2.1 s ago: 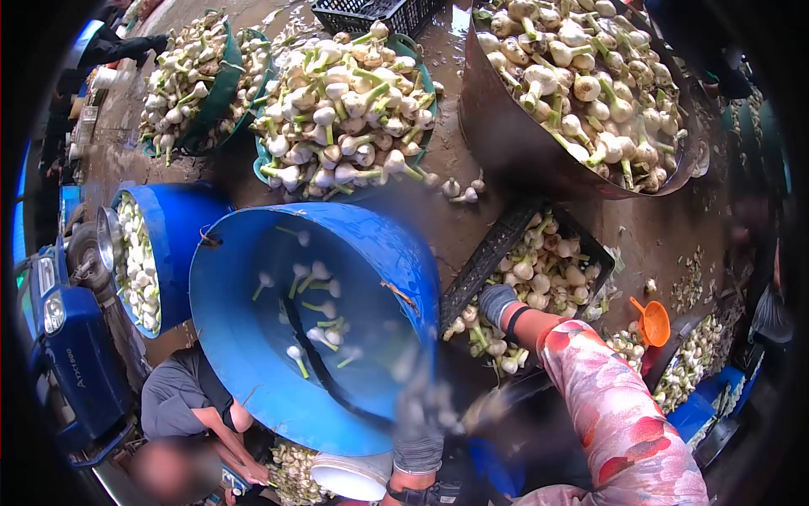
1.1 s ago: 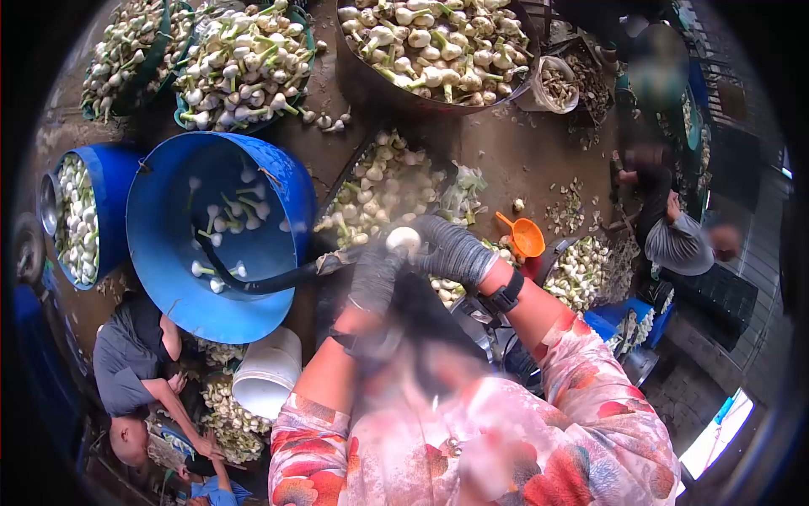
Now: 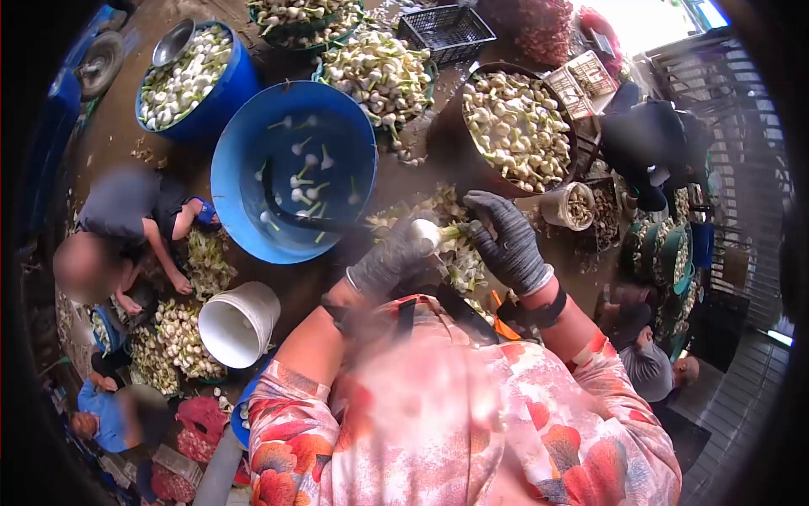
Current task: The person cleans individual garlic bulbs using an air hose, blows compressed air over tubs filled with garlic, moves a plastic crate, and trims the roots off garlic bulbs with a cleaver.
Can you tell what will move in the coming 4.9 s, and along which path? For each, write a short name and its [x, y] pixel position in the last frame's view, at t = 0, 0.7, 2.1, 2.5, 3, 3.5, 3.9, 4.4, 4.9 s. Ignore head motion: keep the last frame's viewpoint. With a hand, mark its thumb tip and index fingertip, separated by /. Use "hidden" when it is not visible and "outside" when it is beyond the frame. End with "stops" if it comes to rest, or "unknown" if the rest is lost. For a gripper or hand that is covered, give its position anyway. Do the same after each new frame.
garlic bulb with green stem: [426, 235] [467, 262] [315, 186] [338, 162] hidden hidden hidden hidden hidden
garlic bulb with green stem: hidden hidden hidden hidden [428, 211] [446, 204] [440, 211] [439, 210] [432, 229]
left hand: [432, 239]/[440, 221] [502, 285]/[505, 246] [297, 206]/[288, 195] [352, 218]/[349, 215] [402, 200]/[392, 193] [446, 207]/[439, 202] [446, 214]/[442, 204] [443, 217]/[441, 208] [442, 234]/[440, 228]
right hand: [474, 226]/[474, 202] [492, 258]/[495, 245] [413, 228]/[412, 226] [416, 228]/[410, 225] [433, 213]/[431, 206] [465, 204]/[463, 203] [451, 217]/[454, 217] [455, 215]/[458, 209] [444, 233]/[444, 231]

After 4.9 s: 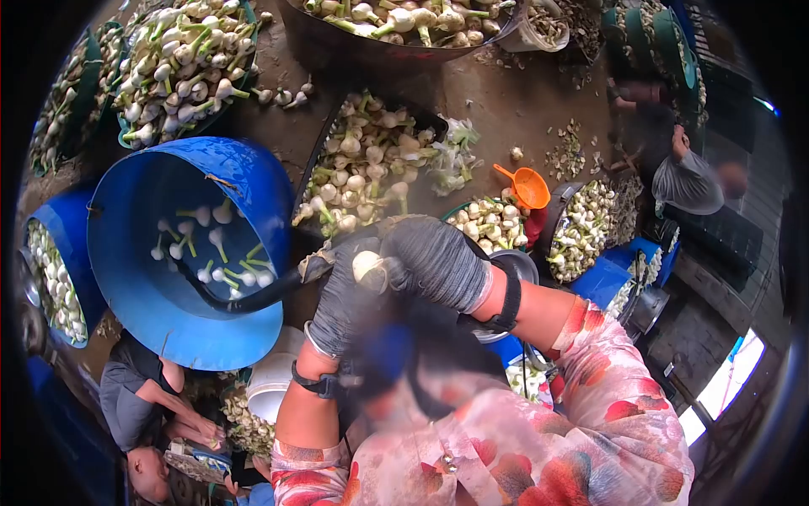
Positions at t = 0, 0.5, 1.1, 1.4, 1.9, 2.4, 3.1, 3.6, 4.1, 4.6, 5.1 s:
garlic bulb with green stem: [369, 268] [296, 245] hidden hidden hidden hidden hidden hidden hidden hidden hidden
garlic bulb with green stem: hidden hidden hidden [383, 149] [403, 188] [427, 224] [425, 261] [425, 274] [414, 266] [208, 266] hidden
left hand: [391, 276]/[381, 246] [273, 243]/[298, 231] [257, 251]/[264, 227] [334, 201]/[321, 190] [420, 199]/[403, 174] [450, 238]/[424, 186] [454, 282]/[438, 224] [443, 293]/[429, 222] [409, 298]/[410, 281] [202, 289]/[193, 276] [344, 215]/[350, 203]
right hand: [393, 258]/[390, 249] [418, 241]/[419, 238] [397, 147]/[408, 133] [386, 162]/[388, 140] [444, 192]/[441, 168] [461, 203]/[456, 203] [447, 252]/[443, 236] [434, 245]/[433, 237] [423, 239]/[417, 242] [370, 192]/[365, 177] [377, 172]/[373, 178]

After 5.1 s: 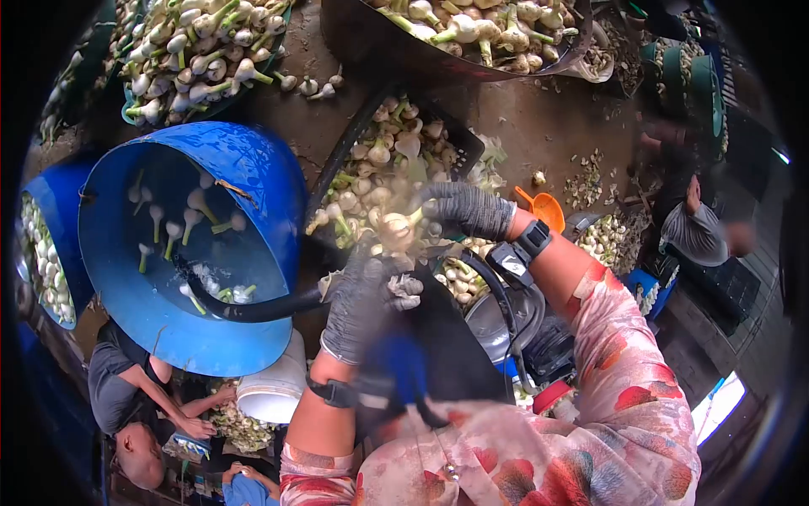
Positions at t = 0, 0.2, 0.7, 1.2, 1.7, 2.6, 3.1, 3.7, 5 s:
garlic bulb with green stem: [396, 230] [424, 256] [443, 265] [445, 289] [419, 308] [420, 302] [390, 306] [385, 280] [460, 490]
left hand: [386, 262]/[388, 240] [436, 281]/[429, 244] [459, 282]/[444, 240] [464, 296]/[461, 260] [433, 334]/[426, 287] [431, 303]/[425, 271] [400, 293]/[408, 277] [399, 269]/[399, 252] [476, 481]/[432, 467]
right hand: [423, 209]/[415, 213] [442, 237]/[432, 223] [473, 255]/[475, 249] [472, 294]/[466, 276] [439, 300]/[443, 293] [444, 291]/[445, 282] [386, 137]/[398, 121] [393, 127]/[396, 122] [500, 489]/[504, 478]

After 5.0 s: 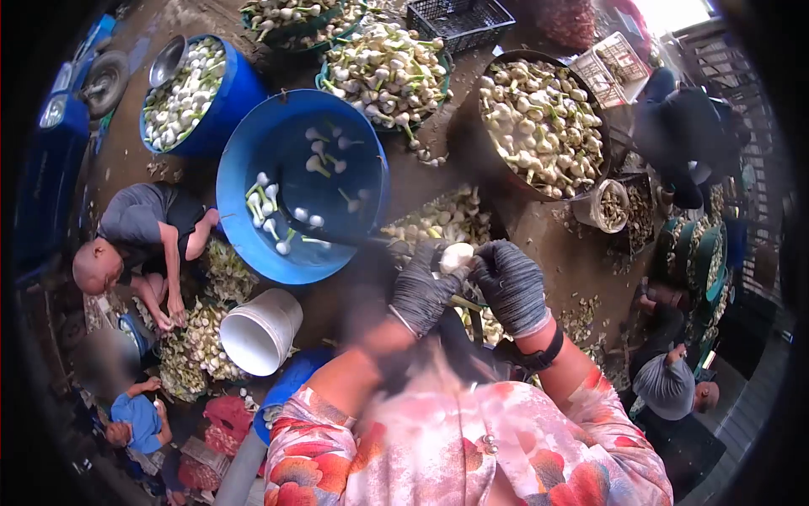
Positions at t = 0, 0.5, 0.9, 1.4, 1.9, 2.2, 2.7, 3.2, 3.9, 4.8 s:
garlic bulb with green stem: [450, 296] [312, 355] [264, 390] [262, 412] [261, 419] [261, 422] [270, 427] hidden hidden hidden
garlic bulb with green stem: [456, 259] [317, 321] [259, 363] [252, 384] [260, 394] [247, 405] [256, 412] [262, 407] hidden hidden
left hand: [466, 271]/[453, 249] [307, 336]/[323, 295] [250, 377]/[272, 345] [254, 405]/[248, 378] [261, 407]/[243, 386] [255, 412]/[236, 398] [256, 420]/[256, 405] [246, 400]/[251, 398] [358, 333]/[356, 322] [346, 332]/[339, 321]
right hand: [480, 261]/[483, 257] [401, 294]/[408, 292] [276, 359]/[262, 349] [253, 373]/[258, 370] [253, 374]/[252, 371] [248, 409]/[259, 402] [285, 383]/[293, 380] [381, 339]/[384, 331] [408, 279]/[415, 267] [352, 330]/[354, 325]

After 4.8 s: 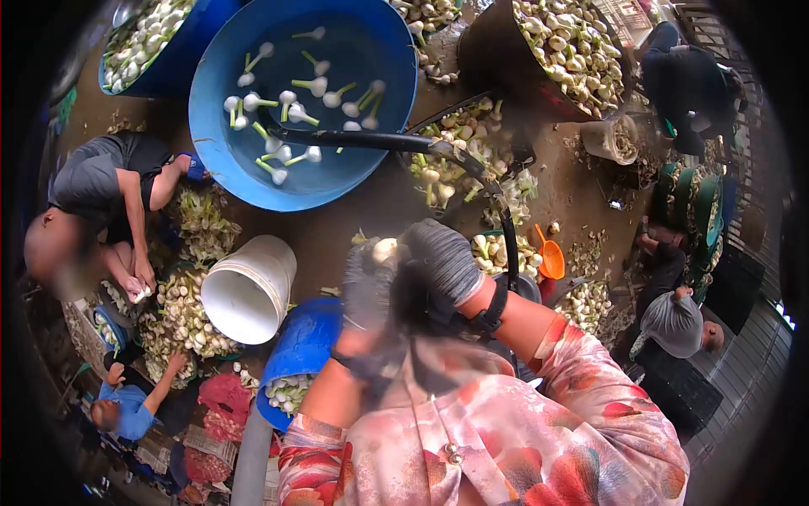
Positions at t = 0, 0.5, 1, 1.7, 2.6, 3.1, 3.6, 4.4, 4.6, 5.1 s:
garlic bulb with green stem: [384, 252] [359, 273] [396, 290] [326, 301] [386, 268] [376, 302] [391, 293] [391, 294] [384, 296] [402, 299]
garlic bulb with green stem: hidden hidden hidden hidden [391, 235] [388, 274] [406, 283] [404, 279] [398, 281] [407, 273]
left hand: [399, 256]/[384, 241] [350, 282]/[361, 250] [412, 304]/[422, 269] [327, 288]/[327, 289] [401, 244]/[392, 228] [385, 283]/[390, 254] [419, 297]/[413, 273] [406, 300]/[403, 253] [403, 292]/[400, 260] [421, 280]/[417, 260]
right hand: [407, 252]/[409, 244] [452, 232]/[455, 231] [409, 290]/[406, 272] [430, 217]/[434, 213] [413, 240]/[409, 224] [449, 224]/[450, 210] [423, 270]/[423, 266] [416, 262]/[420, 268] [411, 282]/[417, 275] [420, 272]/[425, 274]

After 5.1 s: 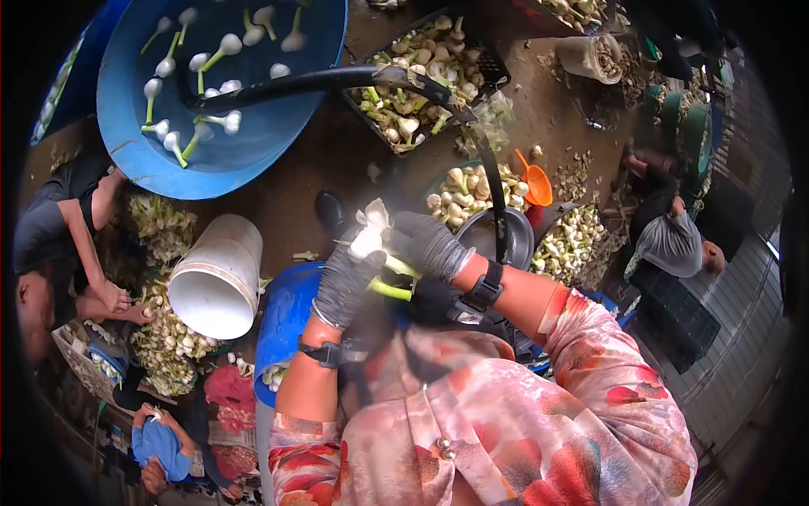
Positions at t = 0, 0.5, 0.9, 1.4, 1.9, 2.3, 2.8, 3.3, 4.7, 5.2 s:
garlic bulb with green stem: [369, 281] [365, 302] [355, 278] [372, 272] [358, 239] [335, 282] hidden hidden hidden hidden
garlic bulb with green stem: [370, 243] [376, 262] [355, 239] [374, 254] [359, 221] [324, 255] hidden hidden hidden hidden
garlic bulb with green stem: hidden hidden hidden hidden [398, 134] [381, 209] [295, 307] [296, 296] [367, 271] [353, 248]
left hand: [387, 254]/[380, 226] [367, 255]/[378, 235] [360, 249]/[353, 227] [369, 269]/[376, 241] [357, 222]/[361, 211] [332, 251]/[329, 238] [266, 360]/[271, 337] [311, 297]/[297, 272] [377, 277]/[368, 245] [345, 237]/[352, 236]
right hand: [387, 238]/[394, 238] [381, 235]/[380, 227] [387, 232]/[375, 209] [401, 189]/[409, 188] [397, 140]/[396, 124] [382, 215]/[375, 185] [306, 320]/[291, 286] [324, 290]/[317, 275] [385, 268]/[387, 262] [431, 119]/[449, 125]

